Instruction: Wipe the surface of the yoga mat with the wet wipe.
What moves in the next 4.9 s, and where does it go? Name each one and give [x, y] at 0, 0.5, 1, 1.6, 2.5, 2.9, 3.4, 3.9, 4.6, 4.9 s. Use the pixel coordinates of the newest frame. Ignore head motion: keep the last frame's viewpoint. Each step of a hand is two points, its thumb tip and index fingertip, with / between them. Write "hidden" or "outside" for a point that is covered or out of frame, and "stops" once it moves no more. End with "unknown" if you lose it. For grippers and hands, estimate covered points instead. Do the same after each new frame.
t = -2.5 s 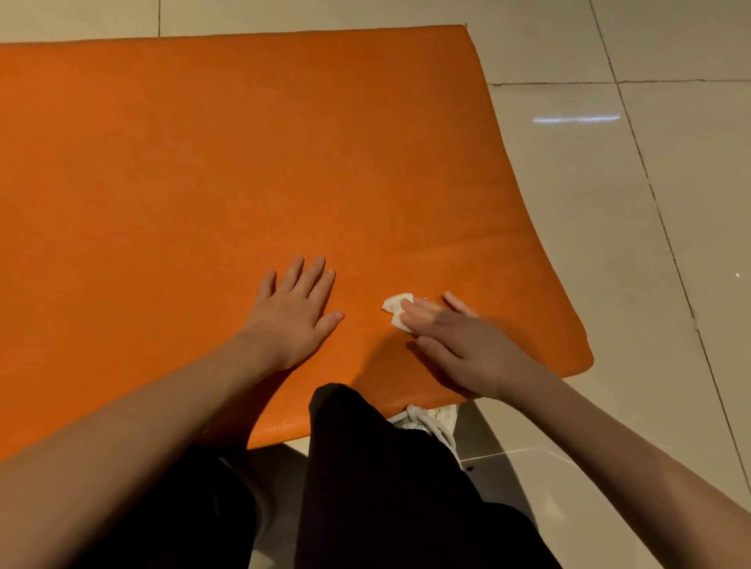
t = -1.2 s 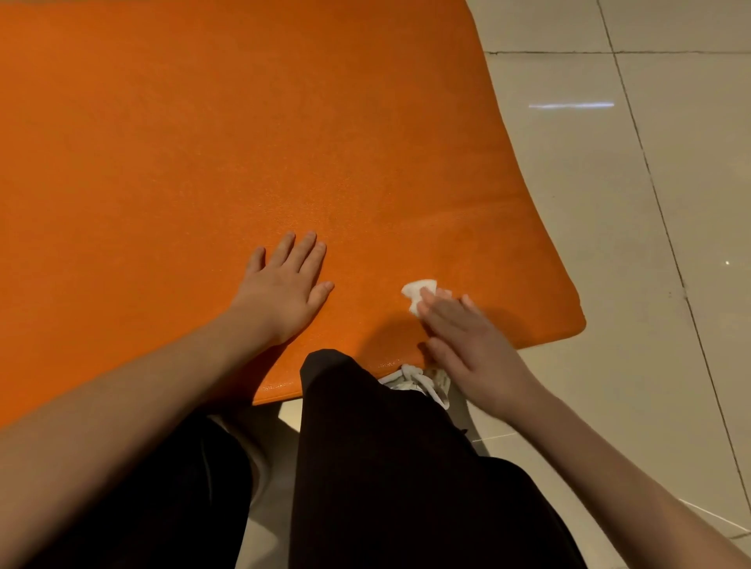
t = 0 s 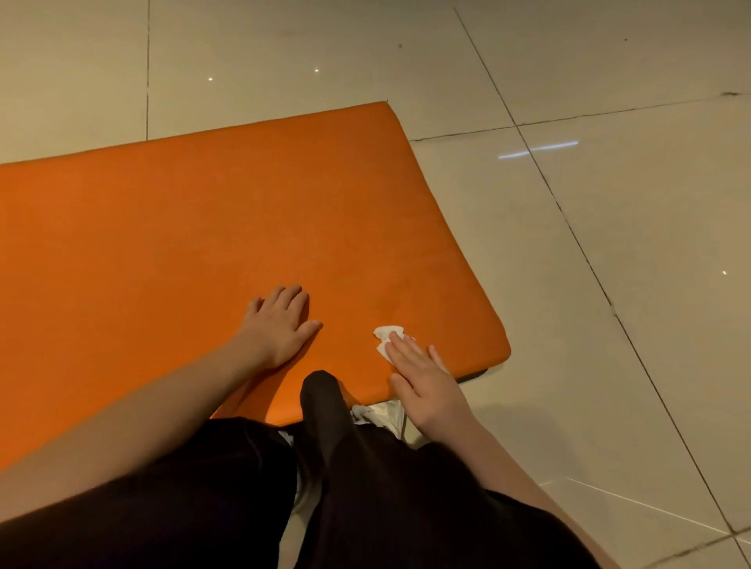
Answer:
white wet wipe: [390, 340] [393, 309] [386, 297] [363, 280] [362, 230] [350, 242] [359, 199] [346, 185] [332, 170] [342, 155]
left hand: [318, 317]/[306, 287] [322, 330]/[317, 299] [325, 323]/[319, 298] [324, 300]/[310, 271] [322, 301]/[312, 272] [311, 263]/[294, 237] [308, 264]/[293, 238] [308, 274]/[294, 257] [306, 230]/[290, 214] [307, 232]/[291, 220]
right hand: [393, 370]/[382, 338] [386, 331]/[388, 304] [382, 321]/[380, 295] [368, 299]/[360, 272] [353, 253]/[359, 228] [353, 263]/[347, 242] [356, 222]/[358, 198] [333, 211]/[342, 189] [324, 197]/[328, 172] [337, 177]/[340, 154]

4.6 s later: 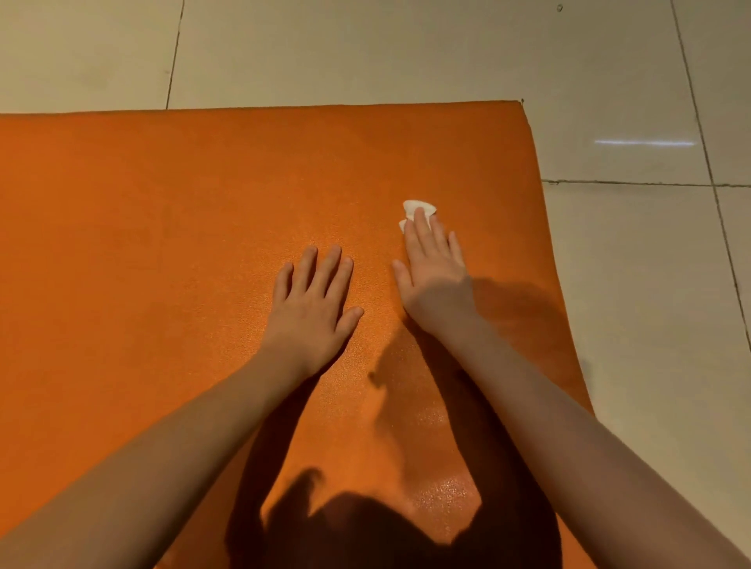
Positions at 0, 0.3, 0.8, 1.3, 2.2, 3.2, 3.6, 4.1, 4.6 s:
white wet wipe: [418, 216] [438, 191] [429, 167] [391, 150] [439, 111] [433, 190] [440, 228] [473, 244] [476, 277]
left hand: [360, 308]/[342, 265] [361, 309]/[343, 271] [365, 259]/[343, 193] [369, 265]/[347, 191] [377, 273]/[353, 189] [388, 285]/[360, 206] [393, 313]/[373, 226] [392, 313]/[374, 225] [389, 341]/[376, 259]
right hand: [397, 257]/[411, 215] [422, 225]/[433, 187] [405, 198]/[419, 161] [379, 187]/[387, 147] [424, 146]/[437, 108] [413, 238]/[430, 192] [430, 279]/[435, 232] [465, 287]/[470, 250] [454, 324]/[462, 277]

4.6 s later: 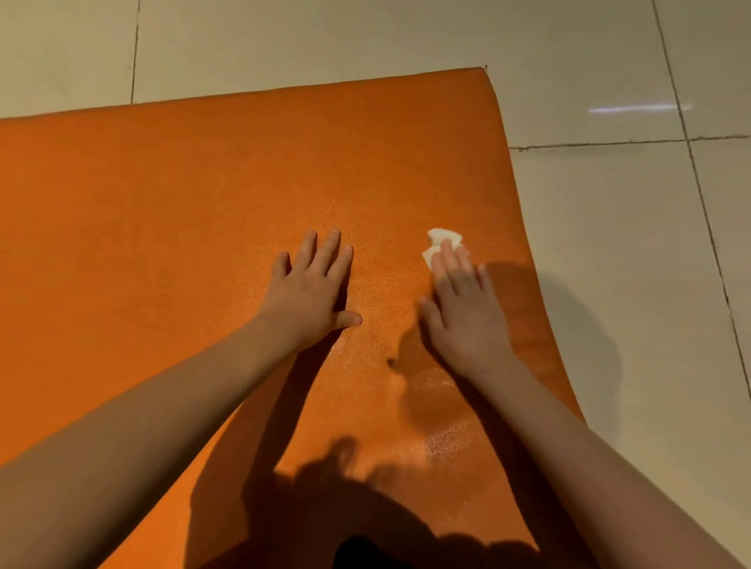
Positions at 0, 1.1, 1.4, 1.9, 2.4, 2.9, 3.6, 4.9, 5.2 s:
white wet wipe: [442, 246] [438, 365] [431, 404] [447, 455] [451, 496] [443, 512] [447, 547] [504, 439] [496, 413]
left hand: [363, 316]/[346, 237] [370, 383]/[353, 319] [375, 404]/[354, 343] [379, 429]/[358, 365] [377, 430]/[358, 366] [375, 430]/[356, 367] [376, 428]/[357, 367] [373, 436]/[358, 377] [372, 435]/[358, 377]
right hand: [422, 294]/[432, 248] [451, 423]/[433, 354] [435, 474]/[422, 392] [458, 539]/[436, 432] outside/[439, 477] outside/[439, 496] outside/[444, 539] [495, 479]/[490, 419] [496, 451]/[487, 394]

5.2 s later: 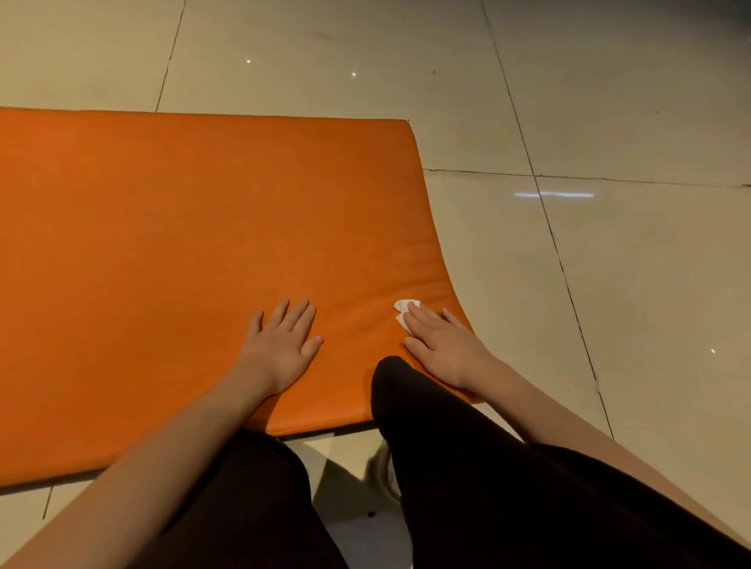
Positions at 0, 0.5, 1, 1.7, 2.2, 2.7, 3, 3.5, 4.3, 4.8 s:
white wet wipe: [407, 313] [398, 294] [389, 280] [381, 263] [389, 248] [378, 237] [383, 220] [385, 200] [372, 195] [380, 156]
left hand: [321, 332]/[313, 300] [330, 311]/[317, 281] [333, 310]/[316, 281] [337, 312]/[317, 283] [335, 291]/[319, 258] [338, 286]/[321, 258] [338, 290]/[319, 269] [338, 259]/[325, 224] [341, 235]/[326, 187] [341, 235]/[327, 190]
right hand: [405, 333]/[403, 307] [390, 314]/[391, 290] [373, 305]/[384, 276] [374, 287]/[376, 260] [379, 271]/[386, 246] [365, 266]/[372, 236] [372, 243]/[380, 218] [376, 219]/[383, 196] [373, 214]/[370, 197] [372, 175]/[378, 153]

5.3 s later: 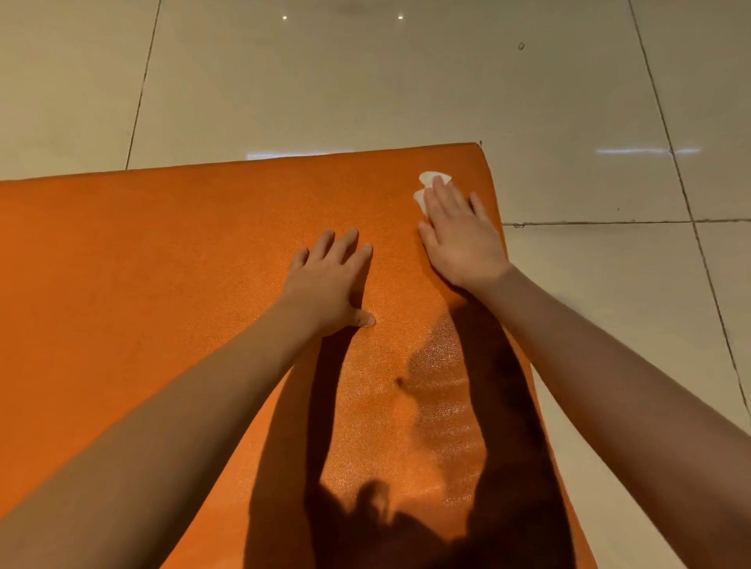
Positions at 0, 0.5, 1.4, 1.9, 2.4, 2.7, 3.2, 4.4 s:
white wet wipe: [433, 188] [433, 157] [467, 224] [487, 269] [499, 297] [494, 344] [504, 365] [535, 556]
left hand: [373, 318]/[368, 235] [384, 324]/[367, 235] [384, 328]/[366, 238] [392, 360]/[377, 266] [389, 359]/[376, 266] [393, 372]/[380, 288] [395, 401]/[381, 312] [379, 519]/[375, 436]
right hand: [421, 221]/[429, 184] [412, 190]/[428, 153] [450, 265]/[466, 215] [482, 316]/[482, 267] [482, 346]/[490, 291] [491, 395]/[490, 341] [500, 416]/[500, 357] outside/[532, 525]

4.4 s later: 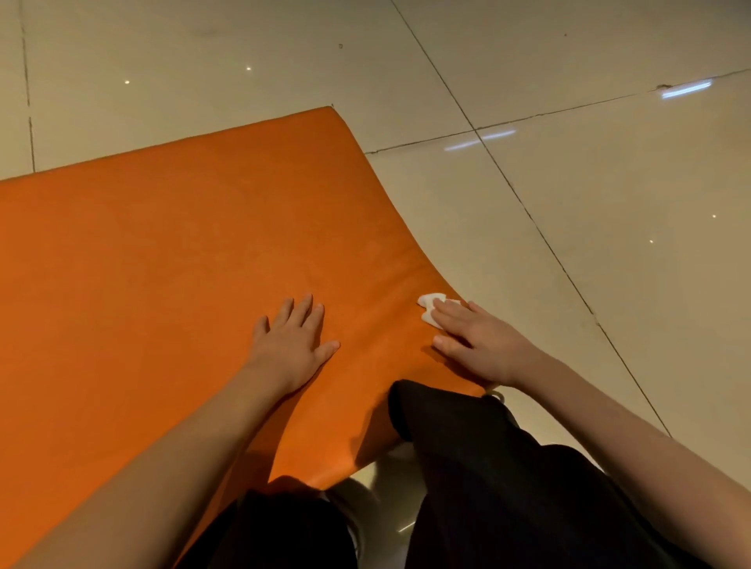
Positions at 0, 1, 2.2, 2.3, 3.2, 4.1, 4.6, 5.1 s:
white wet wipe: [433, 307] [443, 368] [377, 342] [369, 347] [369, 301] [339, 271] [323, 257] [291, 262]
left hand: [337, 338]/[319, 298] [322, 388]/[319, 346] [291, 392]/[286, 349] [291, 393]/[286, 348] [273, 367]/[263, 321] [252, 330]/[241, 288] [253, 328]/[242, 291] [245, 304]/[236, 279]
right hand: [433, 334]/[430, 300] [428, 401]/[432, 360] [352, 376]/[371, 335] [358, 378]/[366, 337] [357, 327]/[365, 294] [323, 296]/[338, 269] [295, 289]/[318, 260] [276, 299]/[289, 267]

